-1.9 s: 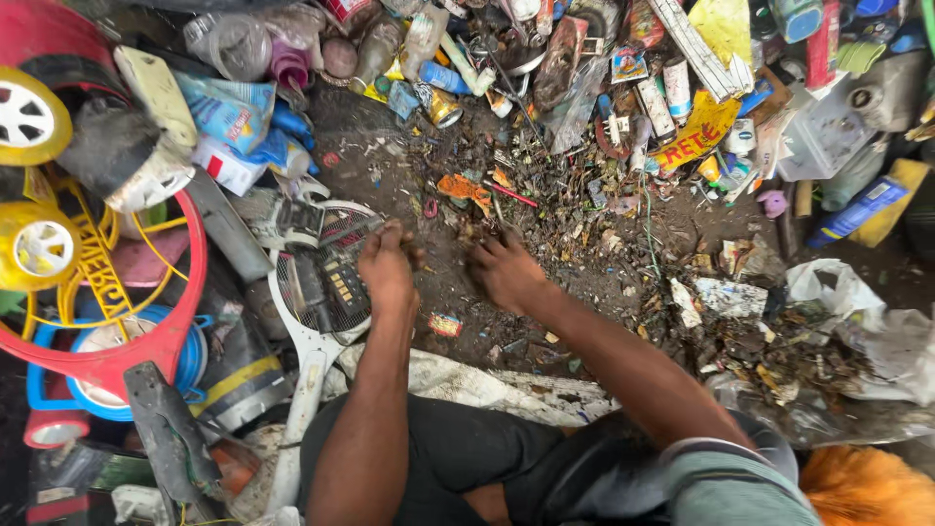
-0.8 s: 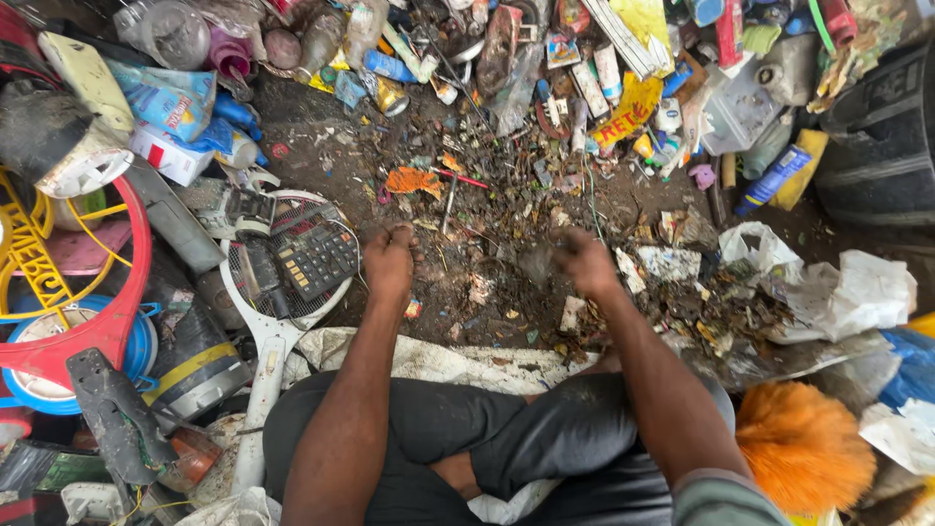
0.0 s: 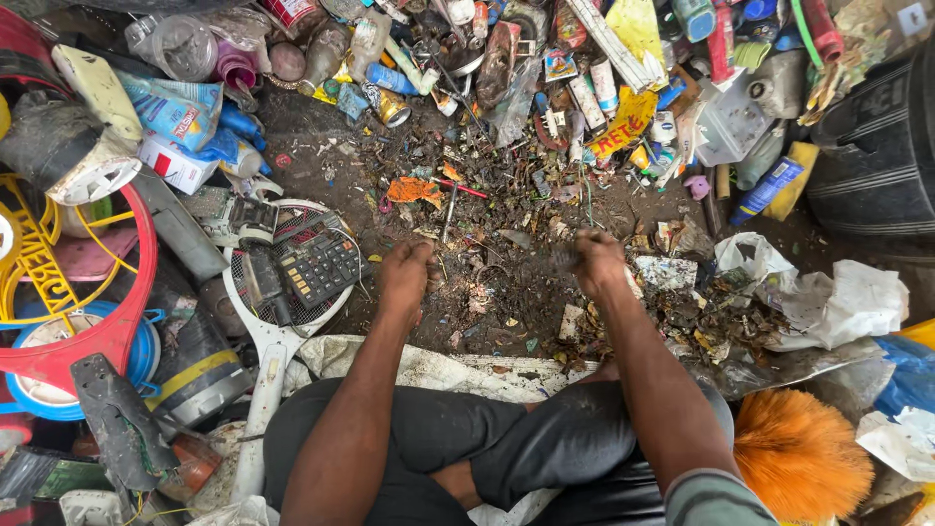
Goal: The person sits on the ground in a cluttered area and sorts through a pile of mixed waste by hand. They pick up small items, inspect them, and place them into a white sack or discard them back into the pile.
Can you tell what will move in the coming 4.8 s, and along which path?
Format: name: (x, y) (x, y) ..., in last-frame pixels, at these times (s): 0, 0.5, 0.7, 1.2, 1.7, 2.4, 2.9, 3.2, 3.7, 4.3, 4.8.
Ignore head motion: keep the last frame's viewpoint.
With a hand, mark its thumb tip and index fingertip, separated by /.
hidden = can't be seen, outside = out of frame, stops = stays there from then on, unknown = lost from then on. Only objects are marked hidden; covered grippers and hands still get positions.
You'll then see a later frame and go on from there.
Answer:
small flat grey scrap piece: (536, 258) (531, 245) (546, 249) (542, 257) (546, 282) (514, 281) (407, 321) (48, 323) (514, 331) hidden hidden
left hand: (428, 247)/(432, 251) (423, 245)/(425, 248) (426, 245)/(429, 247) (431, 245)/(433, 247) (476, 286)/(471, 284) (448, 273)/(433, 263) (373, 245)/(372, 243) (372, 256)/(381, 248) (375, 235)/(399, 242) (412, 244)/(442, 256) (402, 245)/(430, 258)
right hand: (569, 245)/(572, 235) (534, 256)/(536, 250) (531, 264)/(537, 258) (537, 260)/(536, 256) (529, 290)/(528, 284) (513, 304)/(517, 296) (412, 348)/(428, 323) (61, 386)/(34, 327) (555, 305)/(525, 308) (678, 354)/(687, 327) (513, 324)/(490, 301)

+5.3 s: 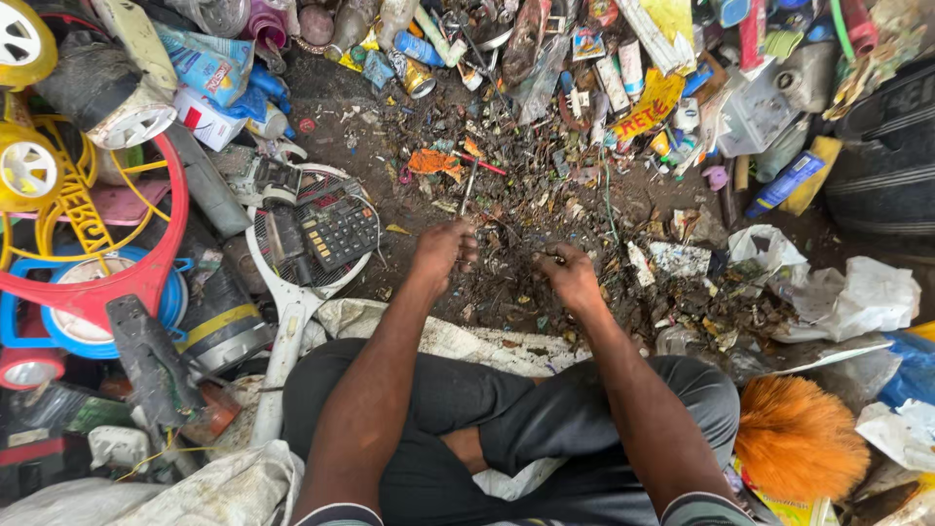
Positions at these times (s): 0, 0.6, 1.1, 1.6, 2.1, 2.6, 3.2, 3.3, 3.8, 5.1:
handful of small dark metal scraps: (466, 248) (387, 221) (393, 222) (395, 226) (403, 224) (410, 210) (409, 221) (409, 223) (408, 232) hidden
left hand: (464, 222)/(472, 229) (369, 201)/(377, 202) (378, 195)/(388, 197) (383, 198)/(392, 203) (390, 198)/(398, 200) (398, 191)/(404, 194) (393, 205)/(408, 206) (399, 207)/(407, 205) (385, 210)/(409, 216) (370, 185)/(391, 191)
right hand: (539, 264)/(536, 265) (419, 236)/(425, 227) (475, 272)/(485, 270) (505, 287)/(499, 280) (519, 285)/(532, 270) (578, 264)/(582, 253) (521, 285)/(517, 270) (550, 258)/(533, 259) (398, 205)/(396, 198) (906, 378)/(917, 353)

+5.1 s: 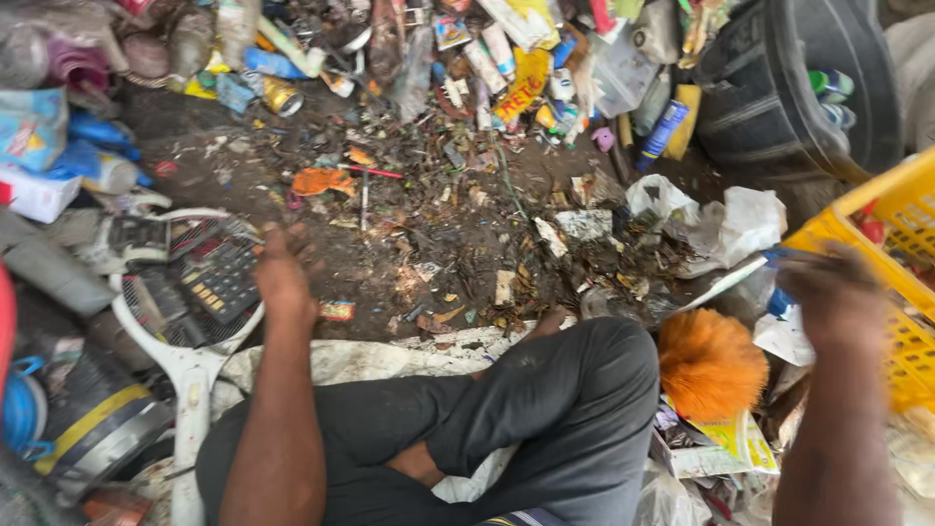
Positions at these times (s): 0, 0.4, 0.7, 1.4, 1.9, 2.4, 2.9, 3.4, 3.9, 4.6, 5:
handful of small dark metal scraps: hidden hidden hidden hidden hidden hidden hidden (367, 265) (354, 257) (364, 266) (335, 263)
left hand: (266, 227)/(294, 228) (269, 240)/(293, 240) (269, 245)/(291, 246) (290, 233)/(308, 232) (297, 228)/(316, 229) (313, 228)/(328, 242) (338, 235)/(353, 248) (352, 230)/(366, 244) (350, 232)/(360, 242) (349, 230)/(368, 248) (322, 231)/(338, 244)
right hand: (791, 283)/(794, 259) (592, 286)/(577, 271) (418, 319)/(382, 277) (415, 355)/(389, 343) (594, 258)/(577, 246) (451, 245)/(448, 240) (457, 202)/(457, 196) (427, 233)/(428, 226) (545, 223)/(548, 221) (458, 224)/(452, 214) (412, 198)/(407, 184)

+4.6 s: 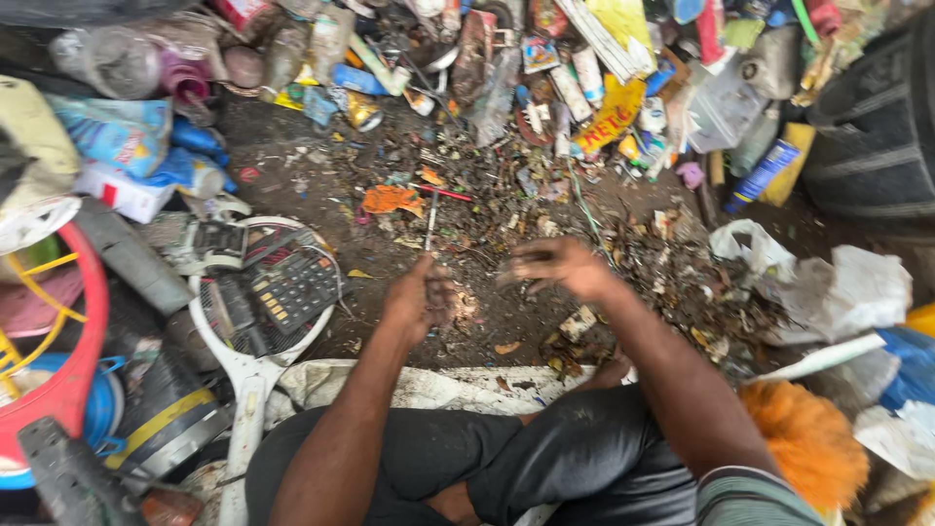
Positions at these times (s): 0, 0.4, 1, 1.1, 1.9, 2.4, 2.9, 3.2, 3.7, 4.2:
handful of small dark metal scraps: (437, 294) (409, 287) (410, 285) (408, 289) (445, 308) (448, 306) hidden hidden hidden (441, 300)
left hand: (426, 256)/(443, 276) (400, 255)/(413, 269) (401, 256)/(410, 266) (400, 259)/(408, 267) (433, 272)/(447, 287) (448, 278)/(452, 291) (439, 270)/(450, 286) stops
right hand: (533, 258)/(526, 246) (486, 226)/(482, 210) (535, 301)/(521, 279) (533, 321)/(493, 301) (523, 278)/(515, 273) (539, 272)/(535, 278) (546, 263)/(545, 260) (509, 287)/(504, 287) (487, 271)/(482, 261) (482, 259)/(477, 256)

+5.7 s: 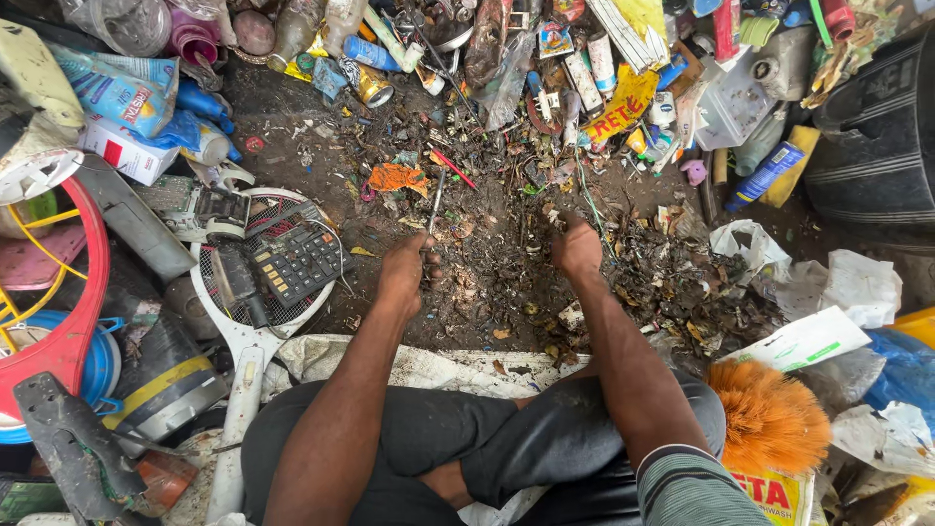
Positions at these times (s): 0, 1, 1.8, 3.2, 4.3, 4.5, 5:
handful of small dark metal scraps: (428, 263) (445, 271) (317, 264) hidden hidden hidden hidden
left hand: (420, 235)/(431, 245) (438, 240)/(452, 257) (278, 240)/(314, 232) (445, 249)/(414, 224) (450, 253)/(431, 229) (453, 257)/(434, 233) (462, 257)/(446, 239)
right hand: (556, 237)/(560, 218) (491, 253)/(488, 252) (484, 270)/(491, 259) (575, 280)/(582, 270) (750, 217)/(751, 207) (622, 229)/(620, 215) (550, 244)/(546, 240)

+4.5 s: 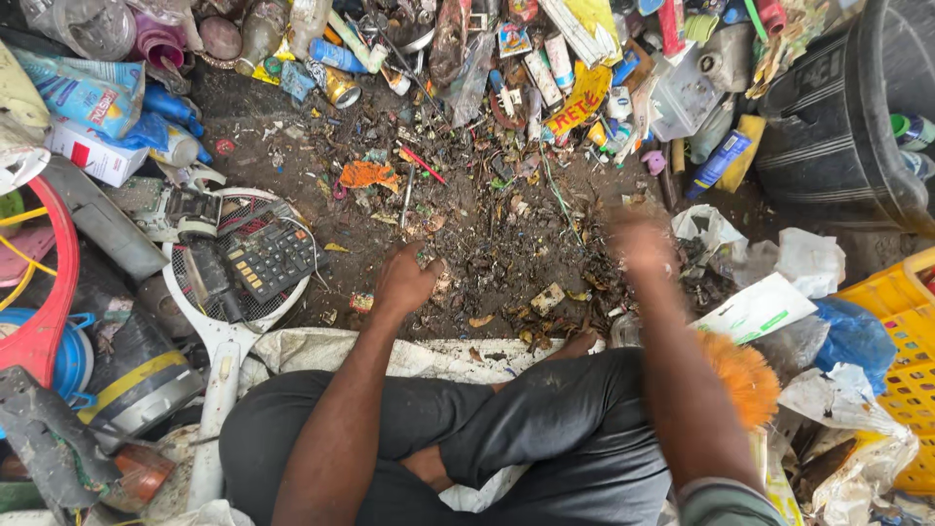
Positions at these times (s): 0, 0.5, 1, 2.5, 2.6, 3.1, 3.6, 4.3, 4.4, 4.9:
left hand: (438, 263)/(418, 239) (448, 263)/(430, 245) (422, 264)/(429, 257) (370, 224)/(368, 213) (365, 225)/(362, 216) (382, 220)/(383, 210) (385, 222)/(393, 225) (369, 207)/(385, 221) (369, 206)/(385, 219) (370, 215)/(380, 228)
right hand: (604, 227)/(602, 213) (534, 245)/(530, 241) (504, 262)/(507, 254) (498, 291)/(491, 278) (431, 305)/(414, 287) (526, 250)/(518, 244) (456, 250)/(455, 247) (477, 265)/(464, 254) (504, 269)/(478, 263) (482, 248)/(481, 241)

